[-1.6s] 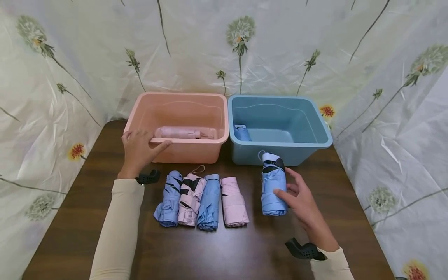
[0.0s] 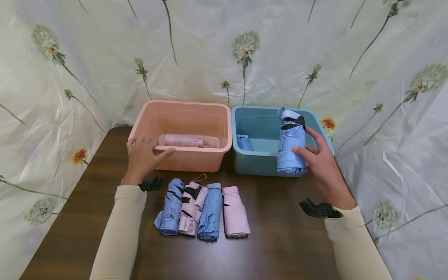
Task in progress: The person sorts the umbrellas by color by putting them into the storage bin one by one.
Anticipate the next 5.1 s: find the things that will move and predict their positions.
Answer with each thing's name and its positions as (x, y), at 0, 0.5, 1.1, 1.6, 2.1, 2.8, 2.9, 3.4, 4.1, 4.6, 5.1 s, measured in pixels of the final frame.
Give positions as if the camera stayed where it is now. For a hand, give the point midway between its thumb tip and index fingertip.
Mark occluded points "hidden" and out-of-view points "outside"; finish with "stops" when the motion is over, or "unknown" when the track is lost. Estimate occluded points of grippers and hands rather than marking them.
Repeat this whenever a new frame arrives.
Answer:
blue folded umbrella with black trim: (291, 142) (285, 127) (276, 126) (272, 128) (272, 131) (269, 135) (269, 136) (269, 137) (261, 143) stops
right hand: (306, 135) (298, 121) (289, 121) (286, 124) (283, 127) (281, 133) (280, 133) (280, 135) (278, 129) (279, 127) (279, 123)

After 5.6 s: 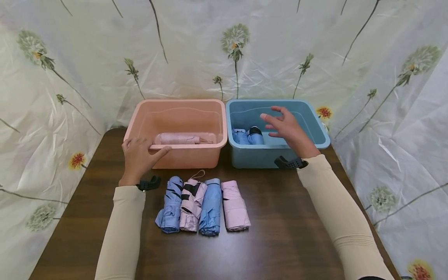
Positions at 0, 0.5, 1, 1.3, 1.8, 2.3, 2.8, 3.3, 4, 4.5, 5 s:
right hand: (273, 113) (273, 122) (273, 143) (272, 157) (260, 177) (257, 184) (254, 192) (250, 195) (243, 197) (240, 196) (238, 197)

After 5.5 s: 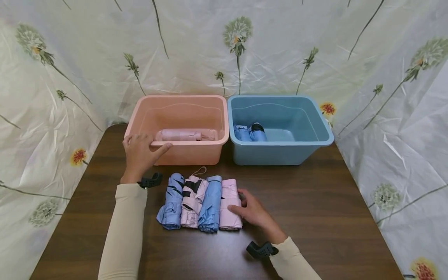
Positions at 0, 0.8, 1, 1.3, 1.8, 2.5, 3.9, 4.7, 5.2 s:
pale pink folded umbrella: (230, 205) (234, 200) (236, 195) (237, 189) (237, 170) (231, 125) (216, 116) (215, 118) (206, 136)
right hand: (241, 196) (246, 191) (249, 187) (250, 180) (249, 162) (245, 118) (229, 111) (226, 112) (225, 110)

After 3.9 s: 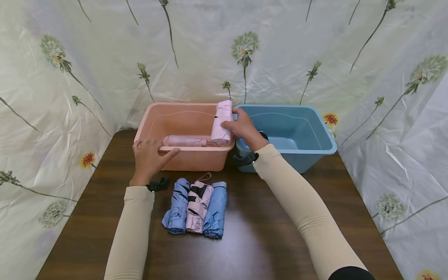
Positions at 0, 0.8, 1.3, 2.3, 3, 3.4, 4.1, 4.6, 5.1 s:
pale pink folded umbrella: (223, 123) (221, 124) (213, 141) stops
right hand: (235, 118) (232, 120) (231, 118) (230, 121) (234, 138) (238, 157) (239, 184) (239, 198) (237, 208)

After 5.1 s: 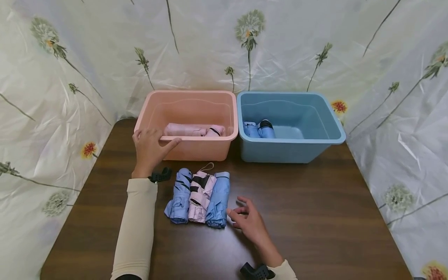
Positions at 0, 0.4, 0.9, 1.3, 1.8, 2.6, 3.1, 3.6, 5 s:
plain light blue folded umbrella: (218, 200) (218, 200) (218, 200) (219, 200) (220, 201) (232, 204) (241, 195) (258, 181) (295, 140)
right hand: (241, 200) (240, 199) (234, 190) (230, 186) (233, 186) (242, 189) (253, 182) (270, 169) (305, 128)

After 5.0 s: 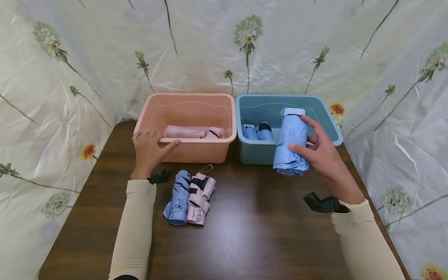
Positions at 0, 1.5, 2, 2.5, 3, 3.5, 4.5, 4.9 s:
plain light blue folded umbrella: (292, 142) (300, 105) (294, 117) (291, 121) (289, 126) (280, 134) stops
right hand: (303, 130) (309, 95) (301, 107) (297, 114) (295, 120) (291, 121) (298, 107) (297, 104)

